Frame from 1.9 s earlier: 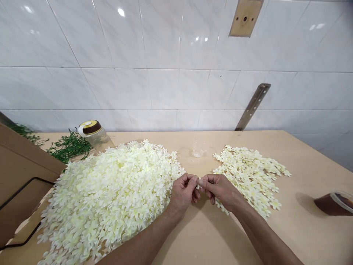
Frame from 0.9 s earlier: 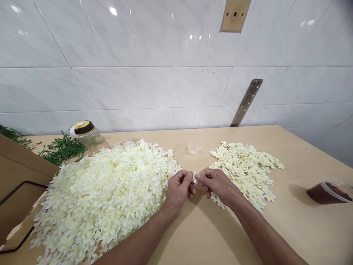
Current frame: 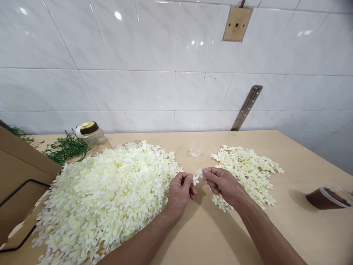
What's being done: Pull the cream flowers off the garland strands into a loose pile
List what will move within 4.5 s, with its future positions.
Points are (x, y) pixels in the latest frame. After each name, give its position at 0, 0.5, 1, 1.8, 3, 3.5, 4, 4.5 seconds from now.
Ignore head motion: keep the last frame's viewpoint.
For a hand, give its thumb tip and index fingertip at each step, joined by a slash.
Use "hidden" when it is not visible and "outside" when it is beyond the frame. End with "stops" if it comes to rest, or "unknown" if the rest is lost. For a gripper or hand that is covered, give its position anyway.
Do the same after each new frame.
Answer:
right hand: (203, 170)/(207, 181) (188, 163)/(187, 156) (193, 178)/(194, 184) (196, 178)/(201, 185) (198, 179)/(201, 187) (199, 183)/(206, 189) (207, 174)/(209, 185) (205, 172)/(206, 178)

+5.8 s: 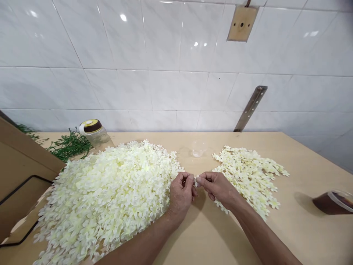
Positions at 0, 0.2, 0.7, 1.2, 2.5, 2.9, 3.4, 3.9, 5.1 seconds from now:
right hand: (196, 180)/(200, 186) (198, 180)/(203, 188) (199, 177)/(206, 190) (207, 174)/(206, 184) (183, 156)/(182, 159) (194, 169)/(197, 177) (197, 180)/(202, 187) (199, 179)/(206, 188) (207, 169)/(215, 183)

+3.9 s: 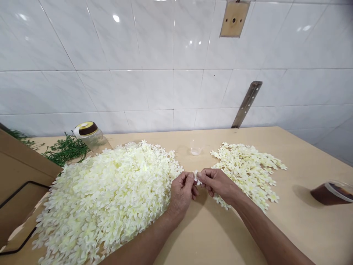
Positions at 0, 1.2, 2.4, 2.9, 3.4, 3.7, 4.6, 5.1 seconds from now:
small cream flower cluster: (197, 178) (196, 174) (197, 175) (197, 178) (188, 161) hidden hidden hidden
left hand: (194, 174)/(196, 184) (193, 174)/(193, 181) (193, 174)/(193, 182) (192, 174)/(193, 182) (192, 176)/(194, 180) (195, 180)/(196, 184) (199, 179)/(199, 180) (201, 180)/(200, 181)
right hand: (197, 176)/(205, 186) (205, 167)/(213, 180) (201, 172)/(210, 182) (195, 176)/(198, 180) (186, 158)/(194, 167) (159, 147)/(162, 153) (223, 198)/(222, 192) (224, 185)/(233, 189)

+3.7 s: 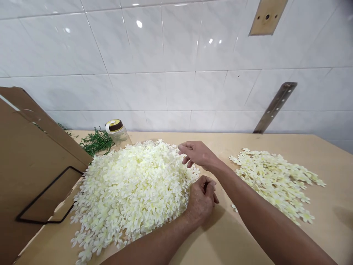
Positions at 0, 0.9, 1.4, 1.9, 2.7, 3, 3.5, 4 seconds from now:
small cream flower cluster: hidden hidden (241, 189) (237, 176) (249, 170) (254, 172) (267, 171) (262, 172)
left hand: (214, 184)/(215, 188) (218, 183)/(217, 185) (220, 184)/(218, 186) (221, 184)/(219, 186) (231, 195)/(229, 194) (249, 209)/(250, 209) (260, 210)/(260, 206) (248, 202)/(252, 195)
right hand: (180, 147)/(182, 153) (245, 207)/(244, 201) (246, 193)/(257, 199) (234, 178)/(241, 187) (248, 173)/(250, 182) (255, 175)/(255, 179) (267, 173)/(264, 169) (265, 175)/(260, 171)

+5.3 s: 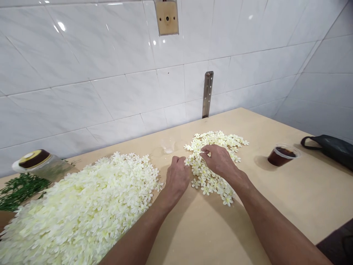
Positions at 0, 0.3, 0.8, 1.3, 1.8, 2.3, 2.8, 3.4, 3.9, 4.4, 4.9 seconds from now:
small cream flower cluster: (203, 153) (202, 154) (189, 157) (179, 164) (177, 165) (174, 167) (179, 171) (177, 167) (178, 166) (179, 165) (178, 168)
left hand: (186, 167)/(187, 161) (188, 165)/(189, 162) (189, 161)/(187, 163) (181, 166)/(180, 168) (177, 166)/(180, 173) (171, 164)/(178, 173) (176, 167)/(179, 175) (172, 164)/(178, 175) (171, 163)/(181, 179) (172, 165)/(179, 172) (174, 166)/(176, 175)
right hand: (203, 154)/(201, 153) (202, 154)/(201, 154) (189, 160)/(185, 155) (179, 166)/(175, 163) (176, 167)/(173, 170) (175, 169)/(174, 173) (176, 173)/(171, 176) (176, 170)/(174, 169) (177, 170)/(183, 177) (181, 169)/(178, 166) (178, 173)/(175, 171)

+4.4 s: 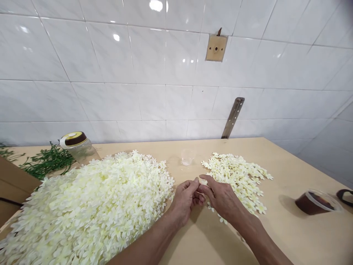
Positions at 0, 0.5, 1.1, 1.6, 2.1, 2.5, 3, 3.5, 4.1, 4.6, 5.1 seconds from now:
left hand: (198, 179)/(201, 188) (199, 181)/(197, 191) (201, 182)/(199, 190) (202, 187)/(203, 192) (198, 179)/(201, 192) (197, 178)/(197, 185) (199, 181)/(199, 190) (199, 179)/(199, 189) (198, 186)/(199, 190) (199, 183)/(200, 187) (205, 187)/(205, 189)
right hand: (204, 186)/(199, 181) (202, 190)/(198, 185) (206, 185)/(206, 194) (202, 185)/(198, 182) (207, 183)/(210, 195) (203, 185)/(197, 186) (201, 187)/(196, 180) (203, 190)/(196, 189) (203, 186)/(199, 190) (206, 183)/(202, 177) (204, 184)/(201, 181)

